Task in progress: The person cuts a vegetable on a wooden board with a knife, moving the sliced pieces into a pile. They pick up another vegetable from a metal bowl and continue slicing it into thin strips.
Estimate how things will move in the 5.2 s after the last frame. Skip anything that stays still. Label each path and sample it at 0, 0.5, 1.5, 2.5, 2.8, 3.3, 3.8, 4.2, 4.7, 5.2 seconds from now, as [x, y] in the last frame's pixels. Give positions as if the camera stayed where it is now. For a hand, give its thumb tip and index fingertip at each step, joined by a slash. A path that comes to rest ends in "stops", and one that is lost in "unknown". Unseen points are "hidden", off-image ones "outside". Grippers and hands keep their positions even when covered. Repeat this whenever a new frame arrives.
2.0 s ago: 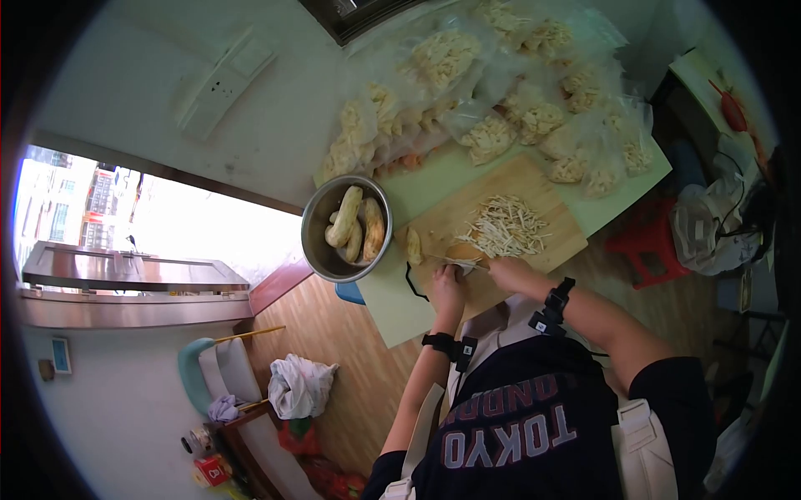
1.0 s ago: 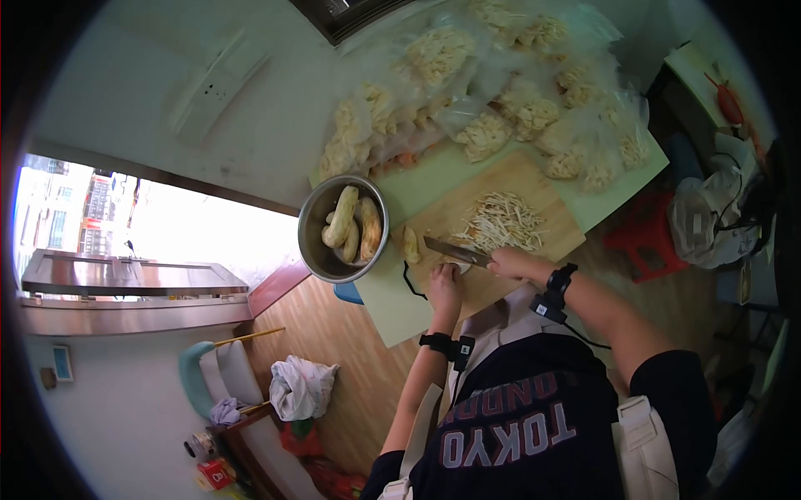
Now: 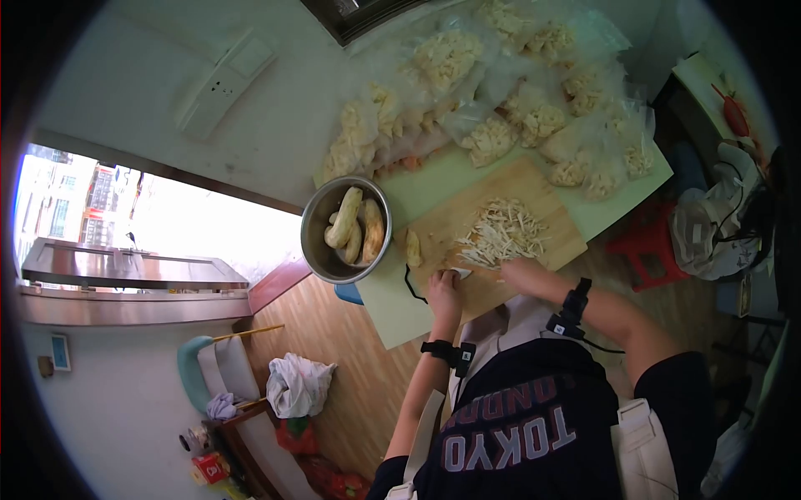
kitchen knife: [476, 264] [471, 275] [467, 277] [460, 274] [472, 267] [460, 275] [474, 273] [463, 279] [477, 269] [455, 275]
right hand: [504, 278]/[509, 276] [507, 287]/[508, 285] [507, 290]/[505, 283] [498, 287]/[497, 285] [502, 279]/[505, 276] [499, 289]/[497, 284] [507, 288]/[511, 285] [503, 291]/[501, 285] [508, 283]/[512, 283] [491, 286]/[493, 284]

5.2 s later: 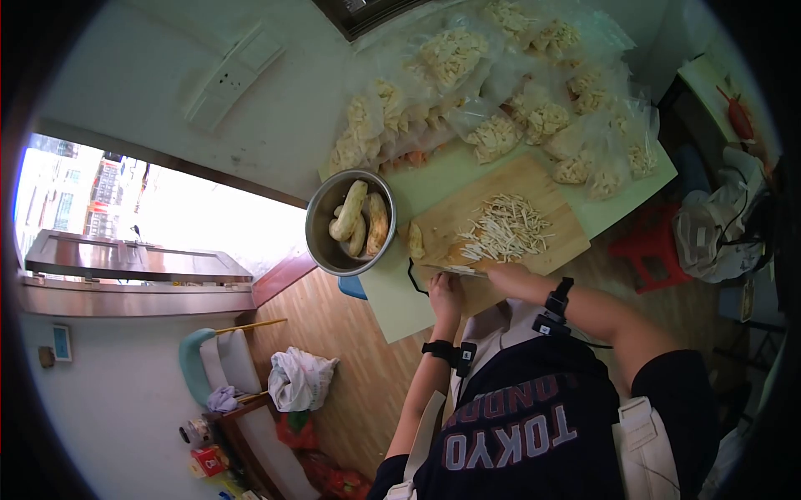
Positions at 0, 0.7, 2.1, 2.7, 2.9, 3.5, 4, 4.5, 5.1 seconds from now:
kitchen knife: [458, 270] [474, 275] [471, 260] [458, 275] [461, 269] [474, 277] [473, 267] [475, 278] [497, 259]
short peeled vegetable chunk: [416, 240] [416, 240] [416, 240] [416, 240] [416, 240] [416, 240] [416, 240] [414, 240] [455, 265]
left hand: [455, 277]/[454, 275] [454, 277]/[452, 275] [453, 281]/[453, 280] [454, 280]/[452, 275] [454, 280]/[454, 277] [455, 281]/[452, 278] [452, 281]/[451, 279] [428, 248]/[410, 247] [437, 265]/[441, 269]
right hand: [494, 281]/[496, 280] [513, 288]/[514, 286] [503, 276]/[509, 275] [493, 288]/[493, 279] [491, 283]/[495, 280] [511, 291]/[515, 290] [504, 281]/[506, 280] [504, 292]/[513, 292] [531, 274]/[538, 274]

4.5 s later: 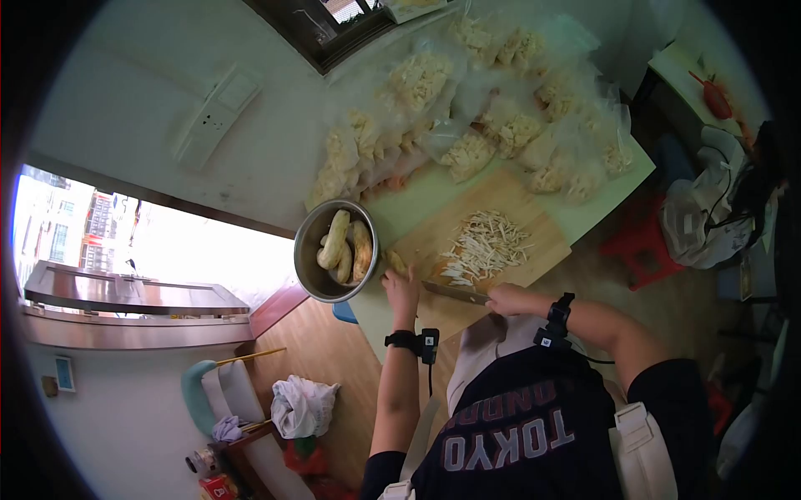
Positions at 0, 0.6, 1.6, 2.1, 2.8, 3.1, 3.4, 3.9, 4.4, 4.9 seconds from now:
kitchen knife: [459, 294] [478, 274] [484, 283] [474, 286] [477, 288] [474, 293] [470, 293] [469, 291] [476, 286] [470, 295]
short peeled vegetable chunk: [397, 262] [438, 283] [448, 285] stops
left hand: [411, 270]/[395, 270] [421, 284]/[426, 289] [441, 290]/[436, 290] [386, 277]/[385, 275] [446, 293]/[442, 291] stops
right hand: [488, 305]/[498, 305] [512, 286]/[520, 284] [510, 293]/[515, 291] [505, 301]/[513, 299] [511, 303]/[519, 301] [511, 307]/[516, 304] [510, 307]/[509, 301] [506, 301]/[506, 297] [509, 294]/[510, 291] [509, 312]/[511, 306]

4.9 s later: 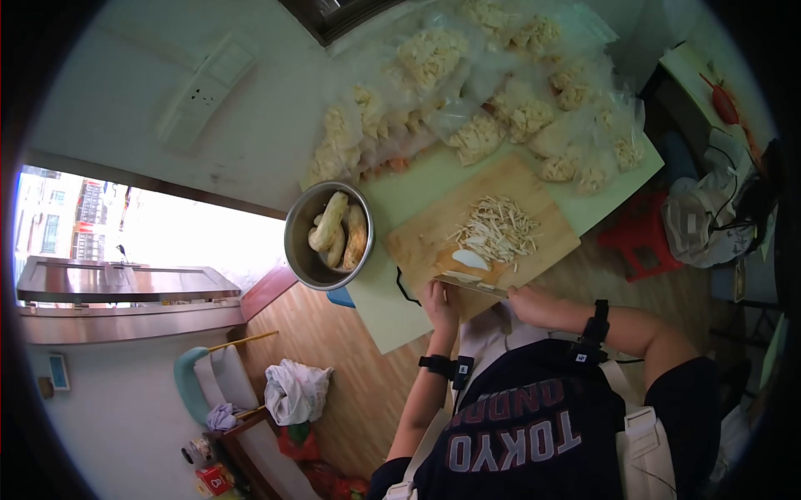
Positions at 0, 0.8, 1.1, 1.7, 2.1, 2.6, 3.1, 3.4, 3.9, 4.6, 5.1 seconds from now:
kitchen knife: [478, 286] [464, 280] [454, 276] [492, 280] [485, 284] [471, 275] [461, 274] [478, 273] hidden hidden hidden
right hand: [519, 305]/[520, 299] [503, 295]/[502, 291] [492, 287]/[493, 284] [525, 294]/[530, 293] [524, 299]/[527, 297] [508, 288]/[511, 288] [493, 287]/[500, 286] [507, 287]/[512, 282] unknown

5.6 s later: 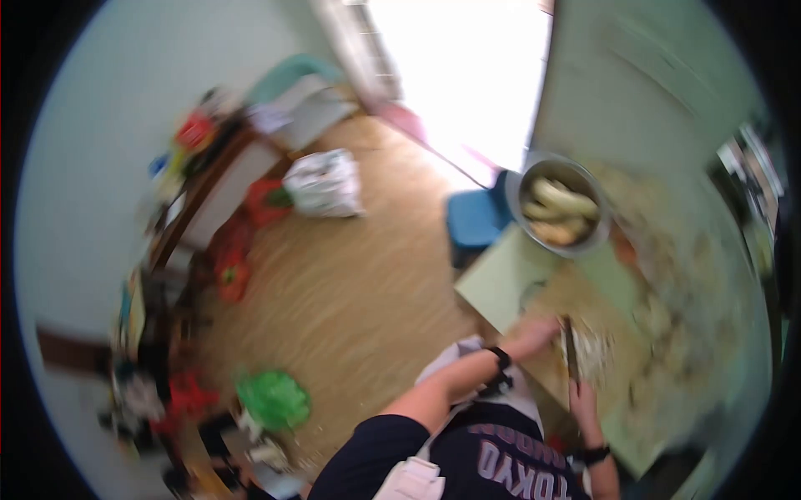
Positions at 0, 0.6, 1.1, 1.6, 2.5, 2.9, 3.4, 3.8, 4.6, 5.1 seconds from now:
kitchen knife: [572, 354] [565, 358] [562, 354] [563, 342] [562, 364] [571, 370] [565, 357] [563, 327] [561, 334] [569, 367]
right hand: [571, 383]/[574, 386] [565, 395]/[568, 392] [562, 388]/[564, 387] [562, 374]/[564, 377] [562, 390]/[563, 394] [569, 402]/[569, 408] [564, 389]/[565, 394] [560, 359]/[562, 362] [560, 361]/[560, 366] [566, 401]/[566, 405]

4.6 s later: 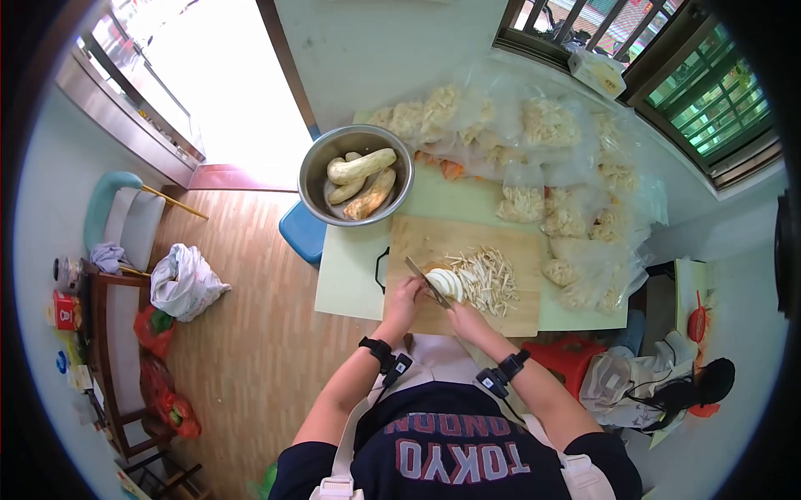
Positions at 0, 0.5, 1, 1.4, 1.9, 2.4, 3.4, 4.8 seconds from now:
kitchen knife: [431, 286] [459, 310] [452, 308] [431, 288] [419, 277] [418, 275] [450, 295] [501, 305]
short peeled vegetable chunk: [427, 290] [429, 292] [431, 290] [428, 289] [426, 290] hidden hidden [426, 266]
left hand: [426, 289]/[423, 286] [424, 293]/[422, 289] [422, 293]/[422, 290] [423, 291]/[422, 289] [423, 291]/[423, 288] [418, 286]/[422, 285] [423, 294]/[422, 289] [424, 278]/[427, 259]
right hand: [448, 310]/[453, 312] [479, 339]/[485, 341] [471, 330]/[477, 330] [448, 309]/[453, 306] [443, 302]/[448, 299] [439, 298]/[443, 295] [471, 316]/[472, 315] [510, 338]/[512, 340]

